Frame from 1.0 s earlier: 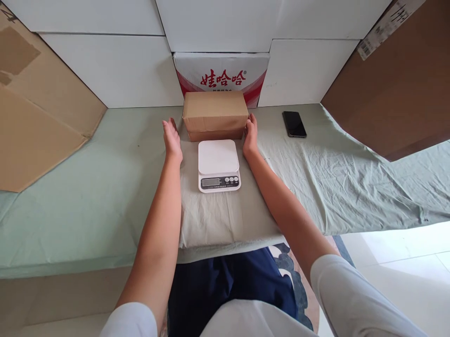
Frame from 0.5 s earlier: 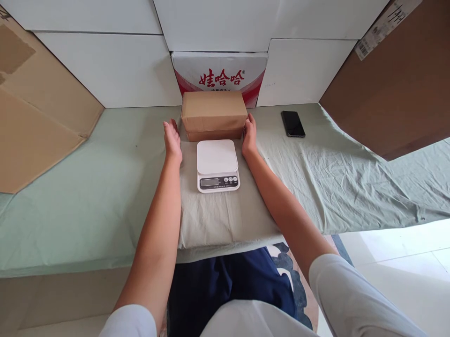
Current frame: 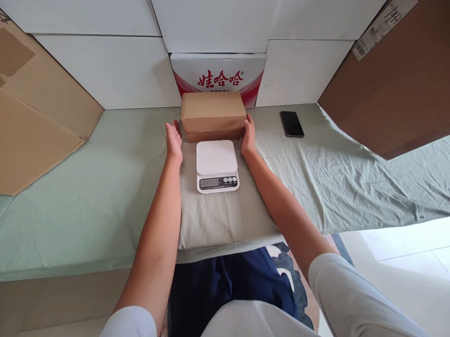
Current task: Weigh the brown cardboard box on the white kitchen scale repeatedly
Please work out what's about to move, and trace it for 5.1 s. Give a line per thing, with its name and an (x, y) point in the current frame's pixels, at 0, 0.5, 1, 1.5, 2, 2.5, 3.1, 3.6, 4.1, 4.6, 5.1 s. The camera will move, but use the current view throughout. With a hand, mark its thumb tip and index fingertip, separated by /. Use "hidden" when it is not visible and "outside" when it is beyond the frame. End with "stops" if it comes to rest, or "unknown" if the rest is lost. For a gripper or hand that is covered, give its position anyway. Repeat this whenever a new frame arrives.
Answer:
small brown cardboard box: (213, 115) (213, 115) (213, 115) (213, 115) (213, 115) (213, 115) (213, 115) (213, 116) (212, 116) (206, 103) (214, 132)
left hand: (162, 123)/(175, 117) (164, 123)/(177, 117) (165, 122)/(178, 116) (168, 122)/(182, 116) (170, 122)/(185, 116) (170, 122)/(186, 116) (173, 123)/(188, 117) (174, 124)/(188, 118) (174, 124)/(189, 119) (161, 115)/(179, 111) (169, 165)/(181, 144)
right hand: (247, 119)/(246, 112) (246, 118)/(244, 112) (246, 118)/(243, 111) (245, 118)/(242, 112) (244, 118)/(241, 112) (244, 118)/(239, 111) (237, 120)/(237, 112) (236, 123)/(236, 116) (235, 121)/(235, 114) (231, 115)/(235, 100) (243, 154)/(246, 131)

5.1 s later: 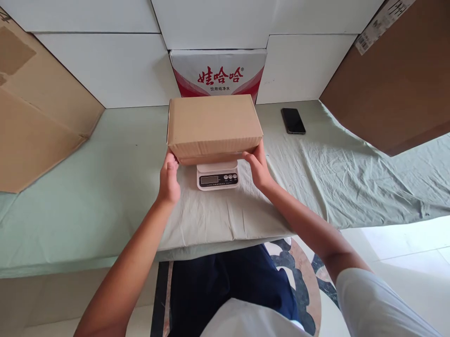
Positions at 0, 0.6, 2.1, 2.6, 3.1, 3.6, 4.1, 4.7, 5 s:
left hand: (169, 162)/(181, 140) (170, 166)/(183, 146) (147, 162)/(158, 139) (147, 162)/(160, 141) (149, 162)/(161, 141) (151, 161)/(163, 140) (152, 162)/(165, 140) (157, 161)/(169, 141) (157, 161)/(170, 141)
right hand: (243, 150)/(247, 126) (243, 157)/(247, 134) (265, 145)/(260, 132) (268, 142)/(261, 136) (267, 141)/(259, 136) (266, 141)/(257, 136) (265, 142)/(254, 138) (263, 142)/(253, 142) (262, 142)/(252, 142)

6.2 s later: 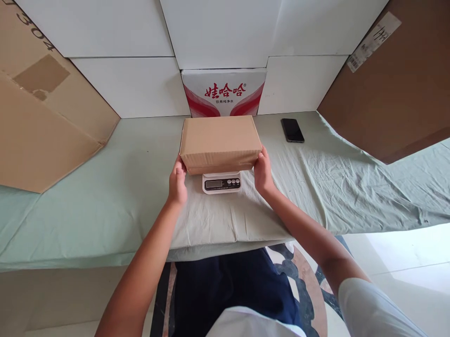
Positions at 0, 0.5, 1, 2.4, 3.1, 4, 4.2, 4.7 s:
small brown cardboard box: (220, 144) (213, 114) (216, 123) (216, 123) (216, 124) (216, 117) (214, 115) (221, 143)
left hand: (177, 168)/(187, 150) (175, 125)/(185, 121) (162, 128)/(174, 122) (174, 128)/(187, 126) (179, 129)/(192, 126) (178, 129)/(191, 125) (176, 129)/(186, 125) (173, 162)/(183, 159)
right hand: (258, 153)/(253, 141) (240, 121)/(241, 109) (252, 122)/(254, 117) (252, 123)/(247, 120) (241, 124)/(237, 119) (240, 120)/(238, 111) (238, 118)/(236, 108) (251, 155)/(251, 136)

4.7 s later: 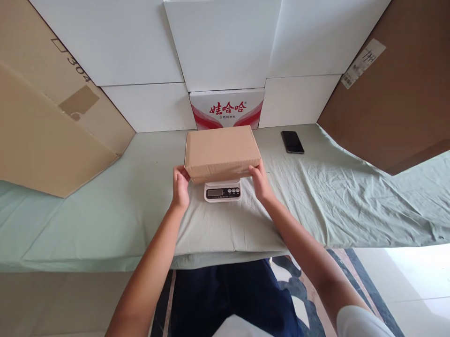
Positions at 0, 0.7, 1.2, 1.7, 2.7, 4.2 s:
left hand: (178, 172)/(187, 169) (180, 174)/(193, 163) (179, 172)/(194, 165) (173, 171)/(183, 156) (167, 169)/(180, 155) (173, 169)/(186, 156)
right hand: (249, 166)/(249, 148) (246, 168)/(247, 150) (246, 169)/(247, 150) (261, 162)/(263, 149) (265, 161)/(261, 154) (263, 160)/(256, 159)

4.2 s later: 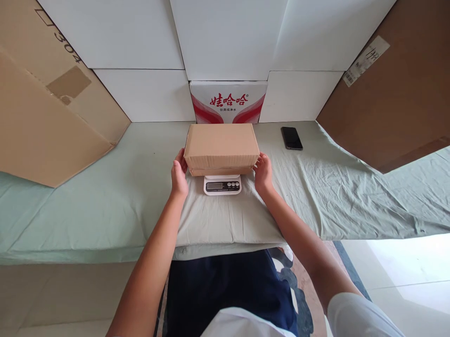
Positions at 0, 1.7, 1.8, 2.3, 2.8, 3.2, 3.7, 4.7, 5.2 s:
small brown cardboard box: (221, 149) (220, 120) (220, 116) (220, 130) stops
left hand: (173, 161)/(185, 148) (175, 133)/(191, 128) (179, 126)/(194, 124) (190, 132)/(198, 131) (146, 137)/(161, 133) (162, 136)/(173, 133) (169, 136)/(178, 132) (184, 133)/(190, 132) (189, 133)/(195, 131)
right hand: (263, 155)/(256, 154) (250, 138)/(249, 123) (248, 131)/(248, 118) (240, 135)/(240, 127) (264, 134)/(266, 129) (260, 134)/(261, 130) (260, 134)/(260, 130) (259, 133)/(257, 131) (257, 130)/(252, 129)

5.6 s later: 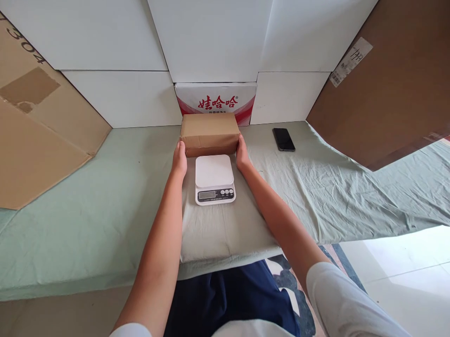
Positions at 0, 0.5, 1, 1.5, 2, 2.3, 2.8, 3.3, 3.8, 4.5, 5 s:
small brown cardboard box: (210, 134) (205, 121) (214, 148) (214, 155) stops
left hand: (179, 140)/(187, 137) (171, 132)/(177, 125) (171, 184)/(181, 163) (172, 185)/(180, 163) (172, 183)/(182, 163) (170, 183)/(179, 162) (164, 177)/(172, 157) (166, 176)/(179, 159) (169, 178)/(183, 162) (170, 177)/(184, 163) (166, 178)/(175, 157)
right hand: (240, 134)/(233, 130) (235, 124)/(232, 111) (246, 171)/(250, 148) (243, 172)/(247, 150) (242, 172)/(247, 149) (245, 171)/(249, 148) (248, 169)/(248, 150) (246, 170)/(245, 150) (243, 170)/(240, 154) (244, 170)/(242, 154) (244, 170)/(245, 149)

